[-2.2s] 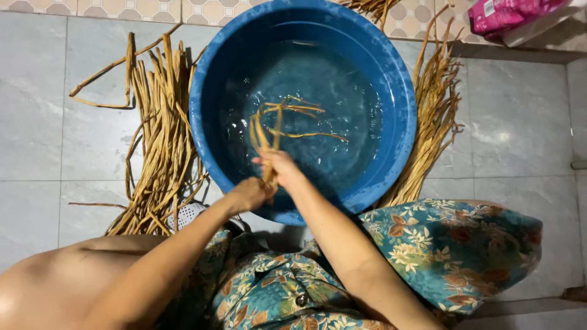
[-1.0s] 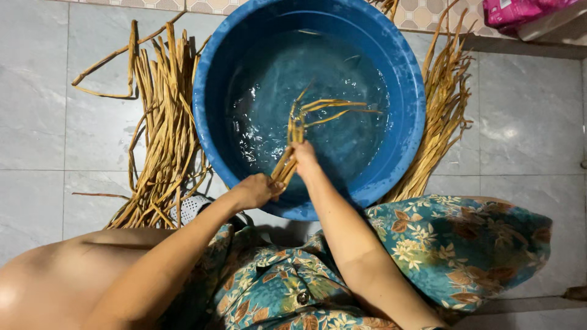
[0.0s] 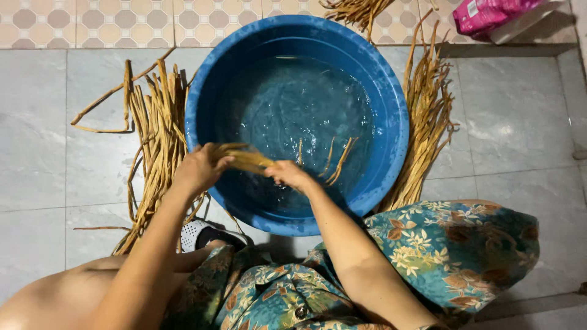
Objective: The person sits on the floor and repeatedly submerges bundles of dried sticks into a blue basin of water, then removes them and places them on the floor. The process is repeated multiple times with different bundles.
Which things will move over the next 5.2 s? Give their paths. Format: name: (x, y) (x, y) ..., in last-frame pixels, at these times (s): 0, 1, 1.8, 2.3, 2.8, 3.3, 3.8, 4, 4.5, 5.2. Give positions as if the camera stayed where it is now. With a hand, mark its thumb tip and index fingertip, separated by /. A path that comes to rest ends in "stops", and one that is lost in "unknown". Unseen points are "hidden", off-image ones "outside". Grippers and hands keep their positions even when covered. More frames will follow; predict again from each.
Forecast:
bundle of dried sticks: (257, 162) (234, 144) (274, 166) (271, 149) (268, 150) (285, 164) (264, 148) (276, 167) (260, 146) (260, 140)
left hand: (233, 156)/(217, 145) (240, 139)/(244, 136) (277, 168)/(275, 172) (268, 158)/(269, 167) (265, 156)/(266, 164) (275, 176)/(276, 184) (266, 160)/(263, 163) (275, 175)/(272, 176) (256, 153)/(262, 159) (261, 151)/(269, 157)
right hand: (261, 167)/(263, 171) (265, 144)/(265, 148) (318, 121)/(307, 131) (273, 127)/(266, 135) (306, 117)/(280, 127) (322, 111)/(311, 114) (259, 129)/(255, 128) (294, 118)/(283, 125) (299, 123)/(271, 129) (259, 134)/(253, 135)

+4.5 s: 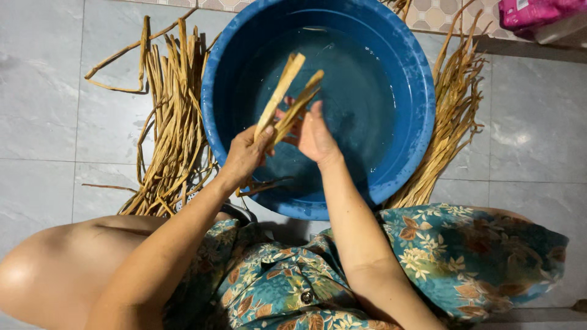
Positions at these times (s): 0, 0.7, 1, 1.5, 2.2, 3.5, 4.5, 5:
bundle of dried sticks: (275, 124) (276, 117) (280, 122) (294, 145) (298, 151) (297, 98) (320, 102) (302, 119)
left hand: (271, 131)/(276, 138) (276, 128)/(283, 136) (279, 127)/(283, 144) (298, 152)/(291, 165) (298, 160)/(292, 166) (280, 132)/(286, 136) (288, 168)/(285, 153) (297, 144)/(290, 151)
right hand: (319, 104)/(289, 107) (276, 111)/(269, 111) (289, 96)/(275, 96) (298, 101)/(291, 98) (322, 96)/(314, 97) (284, 119)/(270, 121) (311, 142)/(310, 142) (278, 167)/(283, 173)

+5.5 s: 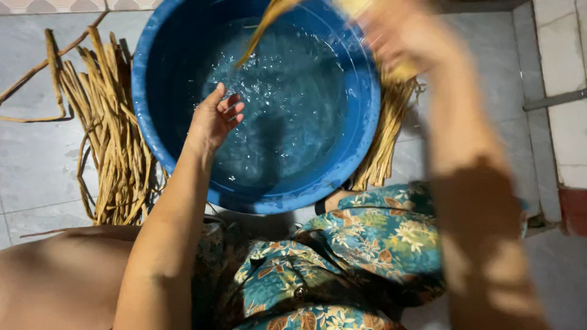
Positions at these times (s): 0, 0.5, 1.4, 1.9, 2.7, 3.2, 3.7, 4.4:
bundle of dried sticks: (353, 11) (432, 73) hidden hidden hidden hidden hidden hidden
bundle of dried sticks: hidden hidden (116, 134) (121, 113) outside (14, 43) (264, 66) (247, 104)
left hand: (220, 84)/(230, 90) (209, 99)/(213, 98) (128, 116)/(109, 120) (137, 117)/(121, 118) outside (16, 73)/(0, 53) (196, 91)/(195, 51) (253, 145)/(248, 143)
right hand: (381, 49)/(358, 33) (427, 108)/(424, 110) (418, 86)/(413, 59) (363, 120)/(361, 96) (338, 121)/(330, 90) (274, 113)/(244, 53) (266, 103)/(273, 96) (257, 153)/(260, 154)

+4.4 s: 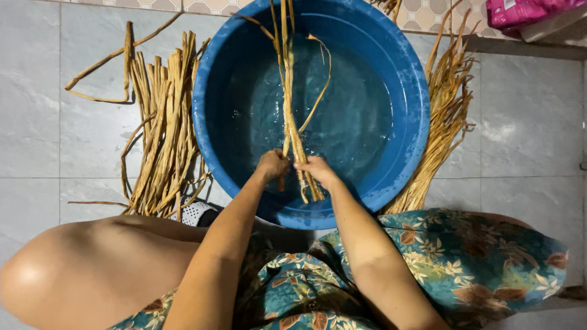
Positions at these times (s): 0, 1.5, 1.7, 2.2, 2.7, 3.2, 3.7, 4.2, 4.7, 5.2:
bundle of dried sticks: (290, 115) (288, 111) (295, 111) (300, 110) (259, 121) (291, 131) (268, 135) (298, 146) (274, 133) (286, 133)
left hand: (288, 155)/(283, 152) (297, 145)/(298, 144) (304, 150)/(302, 137) (290, 158)/(289, 159) (234, 152)/(233, 158) (276, 162)/(272, 179) (222, 141)/(220, 150) (268, 186)/(262, 187) (221, 156)/(216, 158) (260, 168)/(258, 157)
right hand: (291, 163)/(293, 164) (306, 139)/(302, 142) (296, 135)/(291, 138) (290, 143)/(289, 150) (353, 136)/(348, 139) (278, 134)/(272, 138) (369, 127)/(361, 130) (265, 147)/(270, 141) (348, 117)/(366, 114) (262, 138)/(265, 147)

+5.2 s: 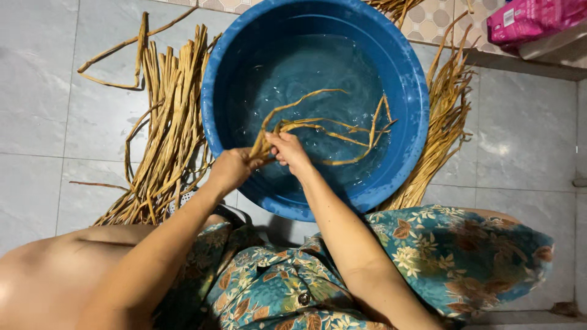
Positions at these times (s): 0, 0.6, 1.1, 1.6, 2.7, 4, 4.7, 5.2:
bundle of dried sticks: (289, 128) (271, 129) (281, 123) (296, 139) (294, 143) (273, 126) (301, 157) (277, 128)
left hand: (261, 161)/(260, 150) (220, 130)/(222, 129) (245, 134)/(245, 137) (269, 161)/(264, 160) (263, 157)/(258, 164) (198, 127)/(205, 134) (264, 173)/(259, 175) (240, 144)/(232, 151)
right hand: (265, 132)/(268, 141) (353, 127)/(365, 128) (268, 128)/(264, 137) (295, 129)/(293, 139) (308, 129)/(304, 135) (371, 125)/(357, 126) (318, 123)/(314, 131) (292, 133)/(312, 86)

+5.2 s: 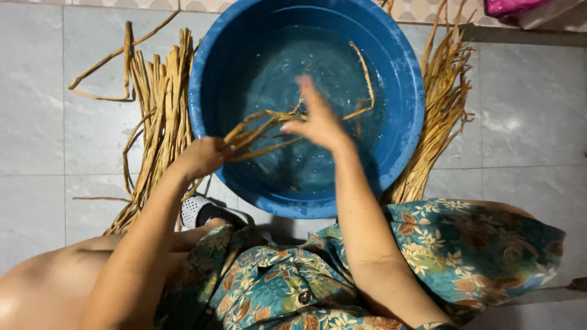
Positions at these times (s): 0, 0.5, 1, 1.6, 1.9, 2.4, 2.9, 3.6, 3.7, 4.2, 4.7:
bundle of dried sticks: (271, 126) (305, 151) (282, 138) (275, 132) (284, 141) (280, 138) (272, 131) (274, 129) (284, 132) (277, 128) (295, 145)
left hand: (234, 146)/(228, 153) (225, 131)/(214, 118) (266, 145)/(257, 120) (273, 140)/(272, 149) (283, 150)/(282, 149) (282, 149)/(279, 151) (274, 145)/(271, 149) (276, 144)/(270, 138) (279, 152)/(275, 150) (273, 138)/(274, 148) (290, 153)/(286, 153)
right hand: (285, 130)/(301, 80) (287, 141)/(290, 143) (276, 117)/(267, 123) (269, 115)/(269, 131) (304, 104)/(297, 121) (293, 106)/(284, 114) (269, 113)/(267, 110) (283, 112)/(267, 110) (285, 113)/(277, 104) (272, 113)/(269, 104) (332, 93)/(314, 94)

